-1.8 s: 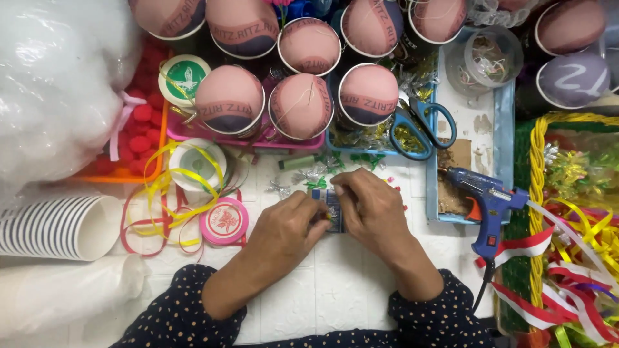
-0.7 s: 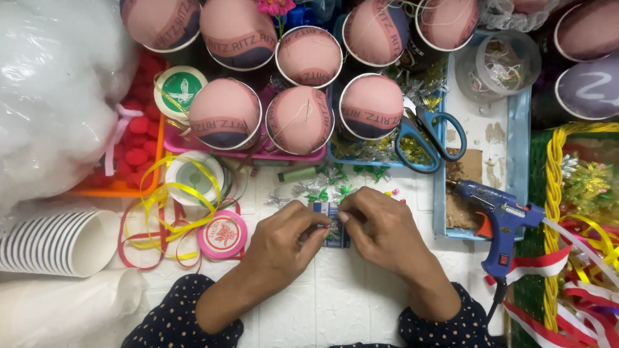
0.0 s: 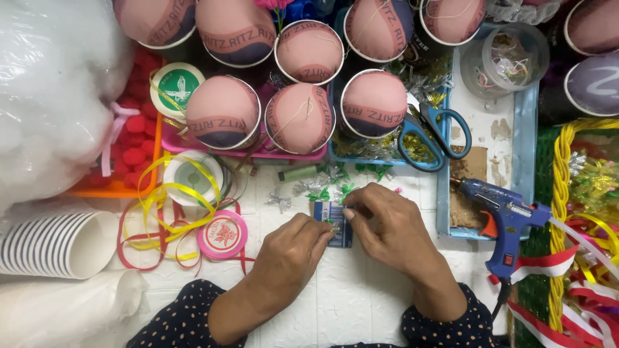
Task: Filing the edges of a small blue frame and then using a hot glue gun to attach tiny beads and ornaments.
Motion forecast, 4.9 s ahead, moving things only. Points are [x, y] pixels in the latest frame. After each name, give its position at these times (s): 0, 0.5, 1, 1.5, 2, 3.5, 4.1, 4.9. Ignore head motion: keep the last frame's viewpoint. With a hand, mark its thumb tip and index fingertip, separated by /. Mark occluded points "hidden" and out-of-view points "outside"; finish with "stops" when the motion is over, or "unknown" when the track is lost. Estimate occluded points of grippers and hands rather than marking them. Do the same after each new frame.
left hand: [330, 232]/[329, 228] [331, 233]/[331, 226] [326, 234]/[331, 224] [332, 235]/[326, 224] [324, 239]/[318, 233] [326, 234]/[324, 239] [327, 248]/[317, 228] [318, 233]/[313, 224]
right hand: [347, 209]/[349, 206] [350, 207]/[351, 204] [347, 220]/[346, 217] [347, 216]/[348, 213] [349, 228]/[345, 227] [347, 236]/[340, 226] [348, 234]/[342, 225] [344, 225]/[339, 222]

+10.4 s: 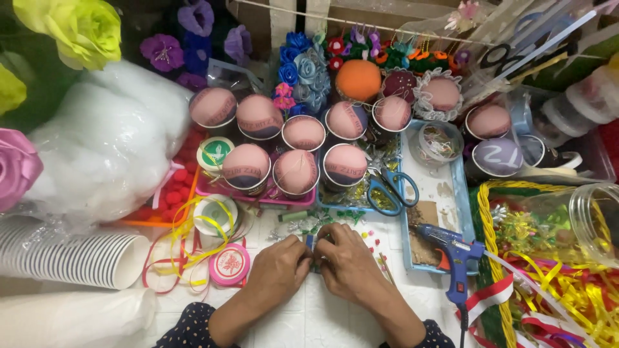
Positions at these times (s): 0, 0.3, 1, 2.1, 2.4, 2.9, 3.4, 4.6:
small beaded bow ornament: hidden hidden hidden [314, 263] [316, 260] [317, 259] [318, 260] [349, 243]
left hand: [308, 260]/[305, 258] [308, 261]/[305, 257] [309, 261]/[306, 258] [308, 256]/[307, 256] [308, 255]/[308, 252] [307, 258]/[311, 248] [307, 254]/[309, 253] [310, 253]/[319, 249]
right hand: [326, 259]/[322, 257] [325, 259]/[323, 257] [324, 259]/[321, 257] [322, 255]/[320, 259] [331, 239]/[329, 242] [331, 249]/[325, 248] [330, 249]/[325, 248] [356, 240]/[348, 242]

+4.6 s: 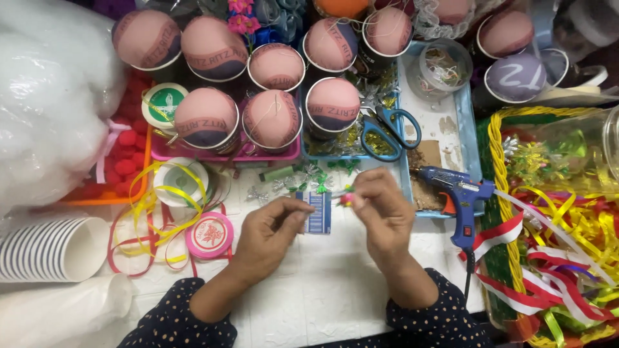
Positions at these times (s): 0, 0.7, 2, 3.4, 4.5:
small beaded bow ornament: [347, 199] outside hidden hidden hidden
small silver tinsel bow: hidden hidden hidden [282, 182] [288, 199]
left hand: [302, 214]/[311, 208] [282, 198]/[290, 191] [281, 194]/[283, 185] [277, 193]/[279, 193] [286, 198]/[289, 193]
right hand: [355, 195]/[345, 199] outside [570, 203]/[564, 164] [310, 183]/[302, 180] [337, 173]/[331, 182]

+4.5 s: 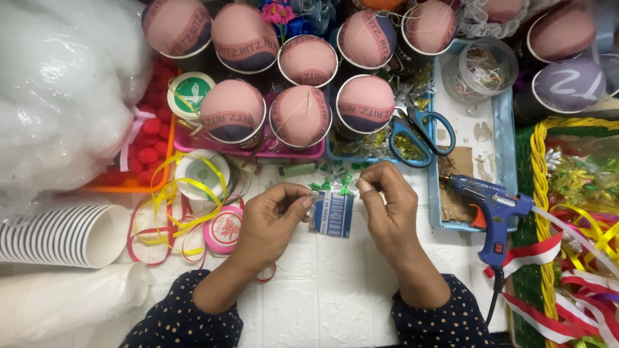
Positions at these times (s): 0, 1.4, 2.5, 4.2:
small silver tinsel bow: [311, 201] [302, 193] [289, 216] hidden
left hand: [310, 200]/[312, 194] [297, 188]/[299, 183] [281, 206]/[286, 203] outside
right hand: [366, 178]/[359, 187] [382, 174]/[372, 182] [320, 193]/[305, 191] [299, 184]/[298, 175]

